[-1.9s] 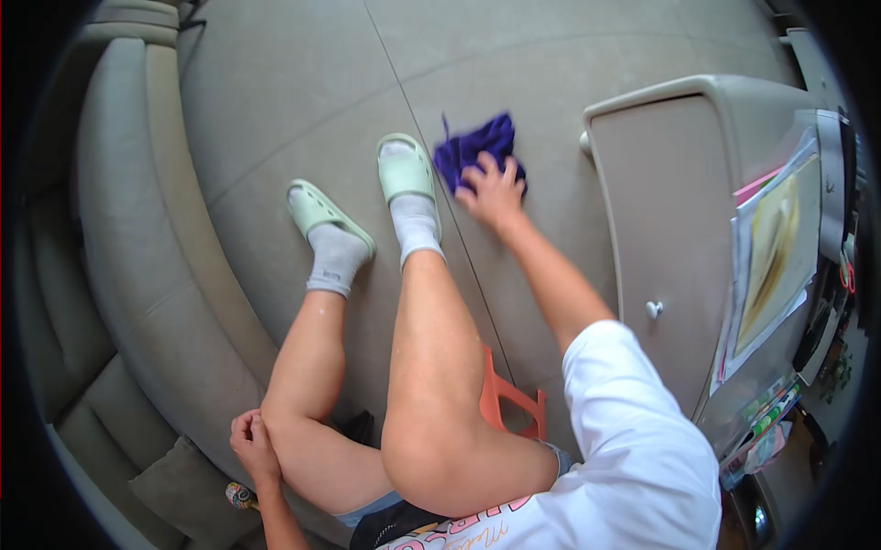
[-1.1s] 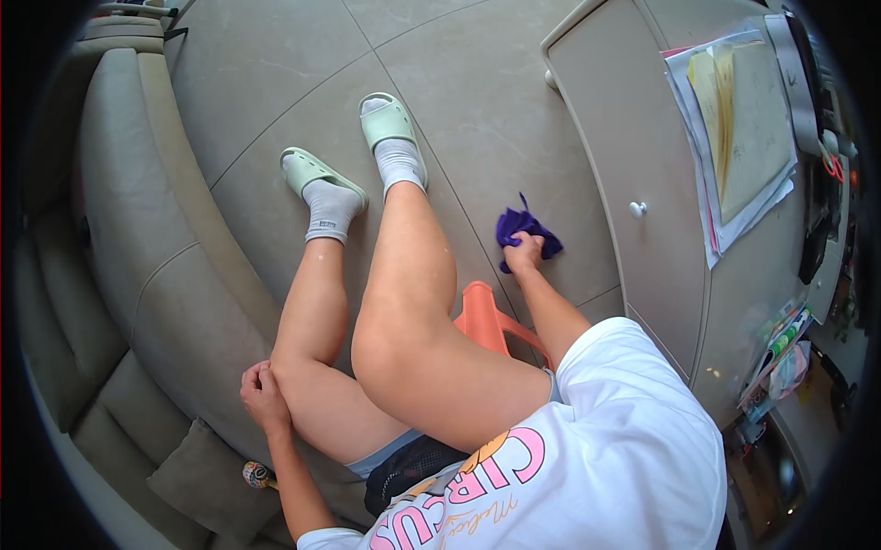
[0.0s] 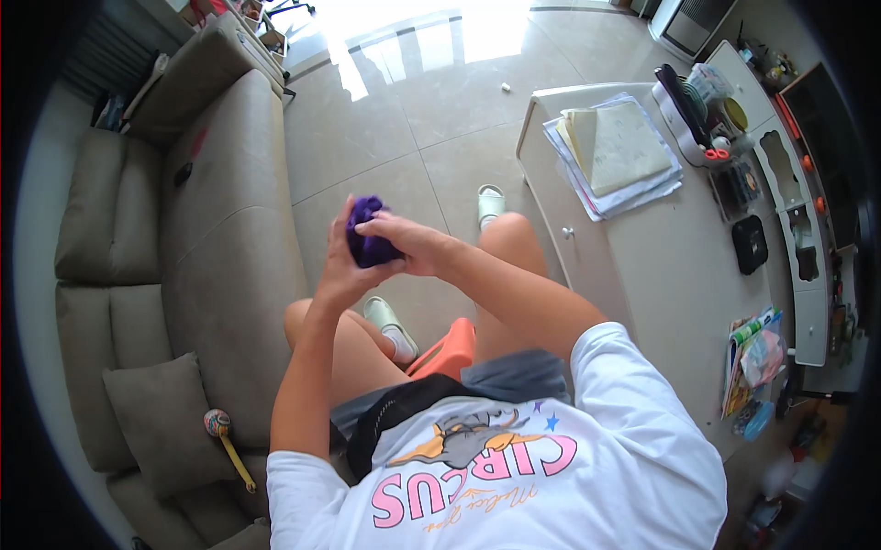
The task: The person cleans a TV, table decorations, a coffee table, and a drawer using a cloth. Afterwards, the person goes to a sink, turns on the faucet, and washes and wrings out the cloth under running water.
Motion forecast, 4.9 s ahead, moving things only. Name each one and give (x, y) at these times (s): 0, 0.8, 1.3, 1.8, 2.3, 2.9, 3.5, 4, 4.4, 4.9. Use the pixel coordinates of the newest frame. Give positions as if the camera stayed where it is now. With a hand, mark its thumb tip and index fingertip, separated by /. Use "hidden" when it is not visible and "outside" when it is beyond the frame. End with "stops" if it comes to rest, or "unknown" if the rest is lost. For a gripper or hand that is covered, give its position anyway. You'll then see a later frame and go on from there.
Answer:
purple cloth: (369, 232) (400, 192) (410, 202) (364, 127) (379, 42) (301, 54) (251, 89) (255, 81) (297, 15) outside
small white plastic piece: (505, 87) (505, 87) (489, 104) (470, 107) (668, 171) hidden hidden hidden hidden hidden
left hand: (390, 256)/(355, 199) (401, 190)/(395, 189) (412, 200)/(404, 202) (370, 124)/(366, 125) (375, 35)/(385, 35) (311, 80)/(323, 77) (243, 97)/(255, 93) (255, 79)/(256, 82) (301, 9)/(292, 21) outside
right hand: (361, 227)/(354, 226) (500, 107)/(507, 102) (481, 114)/(486, 110) (457, 109)/(458, 124) (661, 162)/(657, 172) outside (542, 404)/(535, 403) (622, 232)/(619, 245) outside outside

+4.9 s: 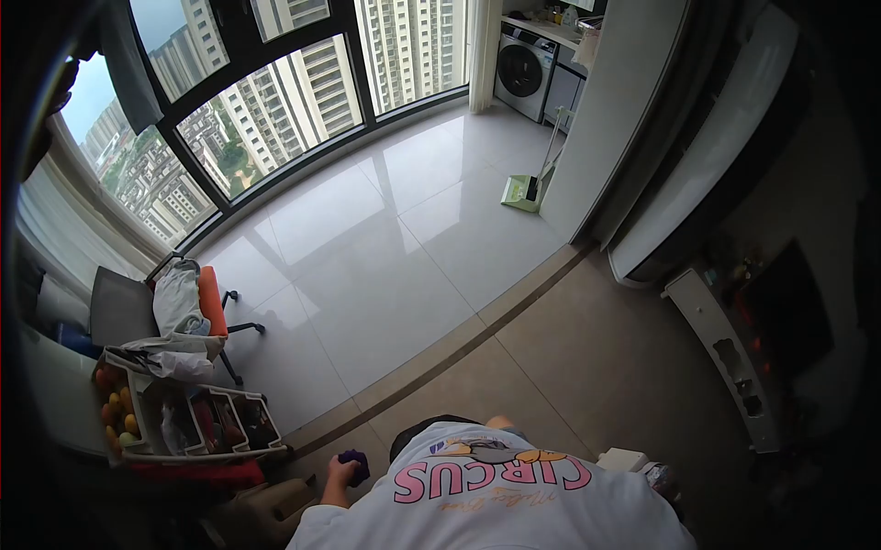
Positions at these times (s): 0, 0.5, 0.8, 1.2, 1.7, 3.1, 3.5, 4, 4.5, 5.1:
purple cloth: (354, 465) (373, 289) (380, 198) (389, 122) (432, 98) (596, 36) (602, 40) (601, 53) stops
chrome faucet handle: hidden hidden hidden hidden (590, 20) (620, 46) stops
left hand: (359, 464)/(350, 457) (376, 290)/(365, 291) (385, 252)/(376, 259) (393, 120)/(387, 122) (436, 96)/(431, 99) (594, 31)/(595, 35) (602, 35)/(605, 39) (604, 41)/(606, 46) (595, 48)/(595, 53) (592, 50)/(591, 52)
right hand: (558, 461)/(558, 460) (560, 315)/(561, 316) (551, 184)/(552, 187) (519, 186)/(519, 192) (522, 113)/(523, 117) (621, 47)/(623, 45) (622, 48)/(622, 47) (608, 60)/(606, 62) (607, 56)/(606, 58) (610, 50)/(611, 52)

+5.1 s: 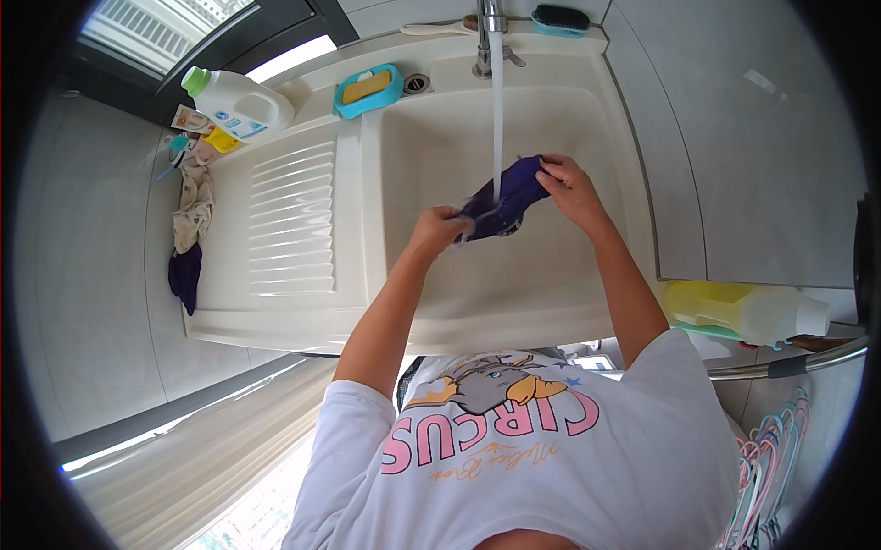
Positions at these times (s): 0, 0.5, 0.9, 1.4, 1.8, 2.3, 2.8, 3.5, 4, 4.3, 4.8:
purple cloth: (501, 202) (496, 183) (501, 156) (467, 192) (445, 221) (493, 203) (476, 204) (487, 245) (513, 216) (498, 209) (490, 184)
left hand: (466, 222)/(460, 217) (445, 162)/(445, 160) (505, 127)/(503, 122) (438, 149)/(426, 152) (445, 209)/(460, 227) (475, 170)/(483, 174) (455, 183)/(470, 186) (461, 187)/(504, 218) (507, 201)/(521, 206) (492, 193)/(502, 198) (472, 174)/(496, 180)
right hand: (537, 173)/(536, 164) (546, 136)/(537, 126) (499, 154)/(495, 123) (528, 188)/(514, 189) (446, 234)/(449, 233) (519, 194)/(525, 183) (502, 213)/(507, 205) (493, 268)/(486, 254) (525, 185)/(518, 177) (522, 54)/(522, 53) (531, 125)/(506, 133)

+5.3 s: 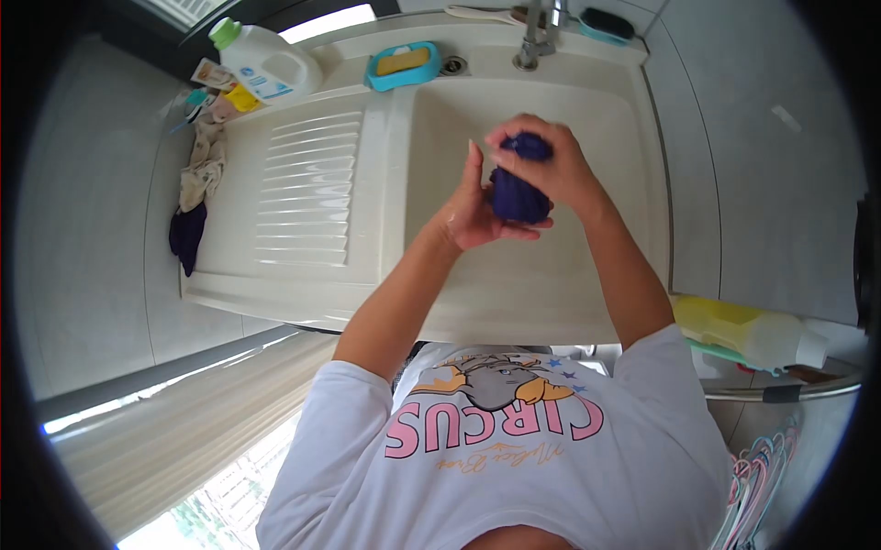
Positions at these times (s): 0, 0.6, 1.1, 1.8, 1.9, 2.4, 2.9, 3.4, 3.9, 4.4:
purple cloth: (522, 181) (544, 208) (520, 212) (502, 185) (481, 181) (450, 195) (407, 452) outside outside outside
left hand: (494, 149)/(535, 177) (546, 223)/(536, 208) (573, 279)/(571, 273) (504, 183)/(496, 179) (456, 149)/(457, 151) (276, 189)/(298, 178) (275, 451)/(273, 434) unknown
right hand: (503, 154)/(502, 142) (532, 174)/(509, 171) (482, 227)/(480, 238) (518, 146)/(494, 152) (525, 144)/(488, 154) (573, 115)/(558, 118) (565, 439)/(562, 383) unknown

